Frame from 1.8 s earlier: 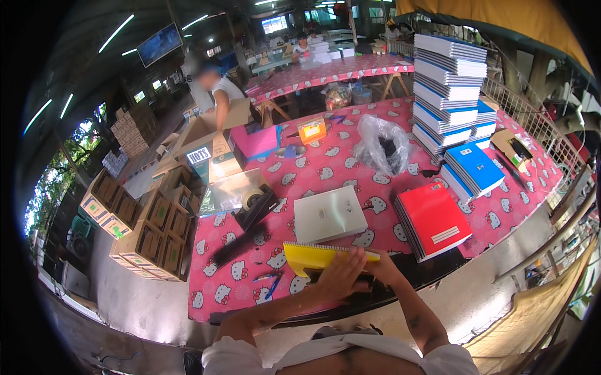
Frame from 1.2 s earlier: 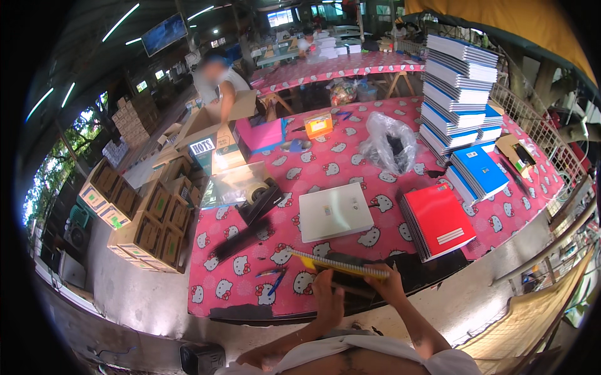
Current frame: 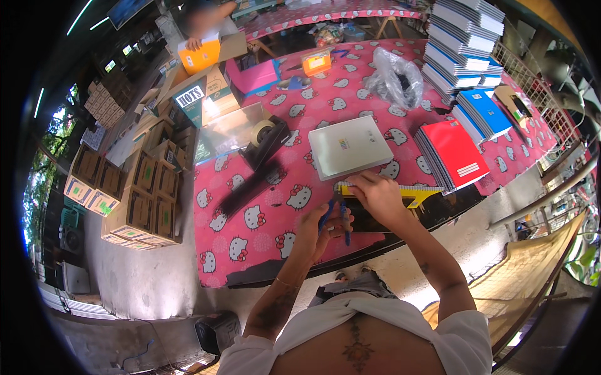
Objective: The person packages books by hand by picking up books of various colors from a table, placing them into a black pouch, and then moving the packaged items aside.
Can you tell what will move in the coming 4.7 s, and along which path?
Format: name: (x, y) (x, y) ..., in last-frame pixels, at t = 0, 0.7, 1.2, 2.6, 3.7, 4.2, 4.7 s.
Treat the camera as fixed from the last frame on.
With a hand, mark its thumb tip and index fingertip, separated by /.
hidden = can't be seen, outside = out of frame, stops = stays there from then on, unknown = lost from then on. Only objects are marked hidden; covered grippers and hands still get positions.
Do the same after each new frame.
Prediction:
yellow spiral notebook: (399, 193) (386, 194) (473, 122) (457, 151) stops
white spiral notebook: (350, 146) (350, 146) (350, 146) (366, 139) (350, 139) (379, 130) (407, 179)
blue-handled pliers: (336, 216) (307, 221) (291, 223) stops
left hand: (325, 204)/(340, 205) (327, 202)/(320, 184) (453, 102)/(448, 80) (370, 147)/(368, 134) (352, 156)/(350, 154) (333, 133)/(333, 119) (366, 180)/(368, 169)
right hand: (353, 192)/(354, 183) (475, 152)/(479, 144) (487, 162)/(491, 154) (447, 197)/(435, 201) (389, 132)/(382, 136) (419, 158)/(416, 143) (422, 197)/(420, 188)

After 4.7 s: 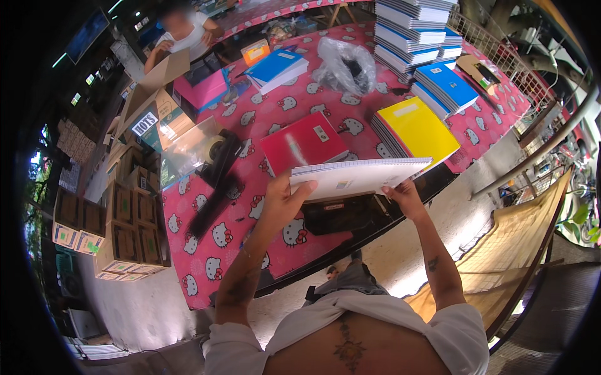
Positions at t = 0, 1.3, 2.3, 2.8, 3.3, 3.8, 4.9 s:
white spiral notebook: (357, 178) (320, 192) (325, 197) (325, 199) (332, 184) (329, 182) (351, 178)
left hand: (312, 186)/(314, 173) (226, 204)/(221, 195) (281, 194)/(275, 187) (288, 196)/(285, 185) (316, 212)/(293, 189) (318, 215)/(301, 187) (332, 193)/(317, 165)
right hand: (384, 188)/(381, 179) (306, 210)/(299, 182) (296, 188)/(293, 184) (302, 191)/(295, 184) (317, 182)/(310, 176) (342, 178)/(329, 167) (366, 179)/(357, 164)

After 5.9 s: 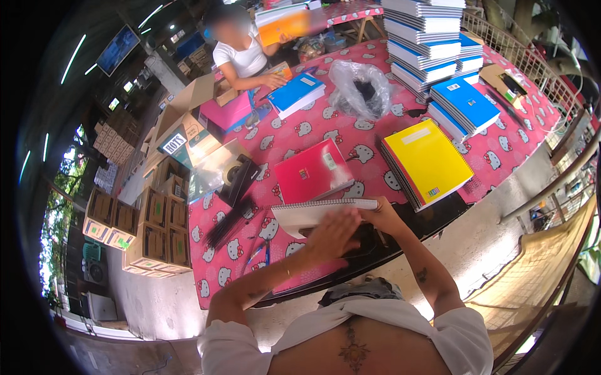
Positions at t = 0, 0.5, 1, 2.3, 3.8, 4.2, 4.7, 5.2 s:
white spiral notebook: (319, 215) (324, 214) (347, 225) (332, 238) (429, 163) stops
blue-handled pliers: (262, 250) (262, 250) (262, 250) (281, 249) (265, 260) stops
left hand: (356, 242)/(355, 209) (373, 241)/(370, 207) (339, 252)/(333, 236) (271, 237)/(290, 236) (407, 167)/(398, 156) (326, 192)/(322, 180) (318, 182)/(318, 180) (317, 187)/(316, 181)
right hand: (356, 211)/(350, 204) (359, 215)/(356, 205) (348, 271)/(358, 247) (294, 222)/(295, 217) (467, 172)/(467, 166) (466, 174)/(470, 165) (359, 187)/(362, 175) (346, 153)/(345, 153)

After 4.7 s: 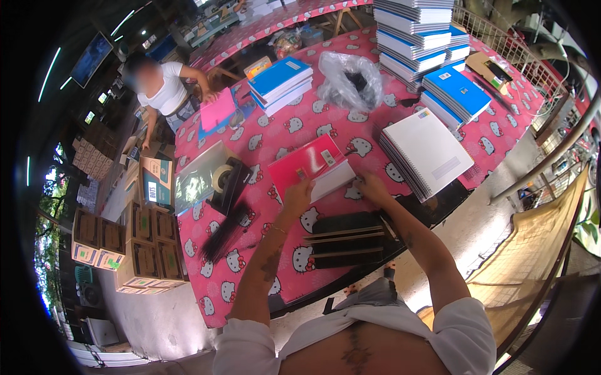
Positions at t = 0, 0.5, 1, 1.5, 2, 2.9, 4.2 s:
pink spiral notebook: (308, 167) (304, 172) (315, 179) (352, 227) (343, 225) (335, 235) (331, 228)
left hand: (314, 183)/(312, 181) (313, 188)/(310, 181) (272, 191)/(272, 177) (314, 239)/(308, 219) (308, 246)/(295, 234) (277, 248)/(274, 240) (314, 249)/(291, 227)
right hand: (355, 183)/(357, 170) (340, 149)/(338, 149) (376, 196)/(370, 178) (385, 229)/(388, 213) (366, 232)/(383, 204) (291, 238)/(288, 233) (316, 226)/(307, 217)

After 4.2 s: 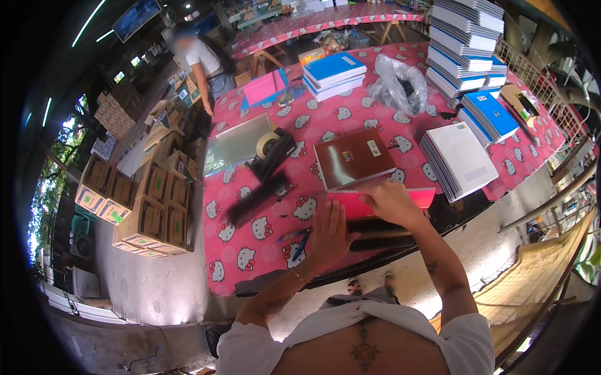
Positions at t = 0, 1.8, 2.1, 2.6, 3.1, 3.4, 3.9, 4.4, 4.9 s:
pink spiral notebook: (378, 202) (376, 202) (386, 196) (378, 197) (380, 200) (379, 197) (398, 205) (396, 210) (400, 209)
blue-handled pliers: (299, 240) (299, 240) (299, 240) (299, 240) (299, 240) (299, 240) (304, 237) (343, 233) (333, 218)
left hand: (356, 221)/(341, 194) (389, 221)/(380, 190) (392, 199)/(383, 163) (403, 227)/(403, 196) (425, 221)/(421, 187) (416, 244)/(403, 213) (312, 236)/(304, 223) (331, 224)/(345, 221) (329, 223)/(332, 214)
right hand: (366, 196)/(359, 187) (405, 207)/(402, 198) (409, 204)/(406, 196) (404, 209)/(401, 195) (405, 210)/(402, 200) (407, 210)/(408, 203) (362, 234)/(357, 216) (359, 201)/(363, 195) (366, 204)/(366, 190)

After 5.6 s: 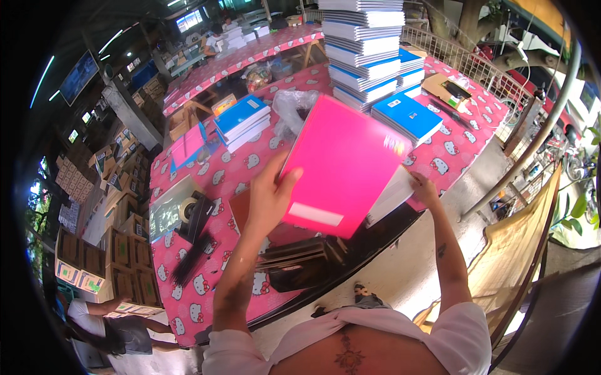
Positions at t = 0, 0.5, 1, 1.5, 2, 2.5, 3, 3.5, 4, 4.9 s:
pink spiral notebook: (342, 166) (393, 149) (373, 177) (367, 175) stops
brown spiral notebook: (240, 210) (240, 210) (240, 210) (261, 205) (260, 202) (249, 211) (247, 211) (280, 241) (286, 240) (272, 255)
left hand: (298, 173)/(294, 154) (367, 124)/(346, 101) (356, 156)/(339, 151) (278, 223)/(275, 212) (276, 211)/(276, 210) (273, 213)/(272, 212) (226, 213)/(224, 198) (260, 240)/(254, 223) (258, 243)/(252, 228) (259, 266)/(249, 251)
right hand: (412, 181)/(415, 169) (406, 173)/(404, 165) (390, 182)/(380, 192) (368, 238)/(362, 238) (307, 214)/(309, 210) (292, 189)/(293, 189) (300, 211)/(293, 187) (345, 241)/(348, 233) (344, 241)/(345, 232) (322, 261)/(330, 237)

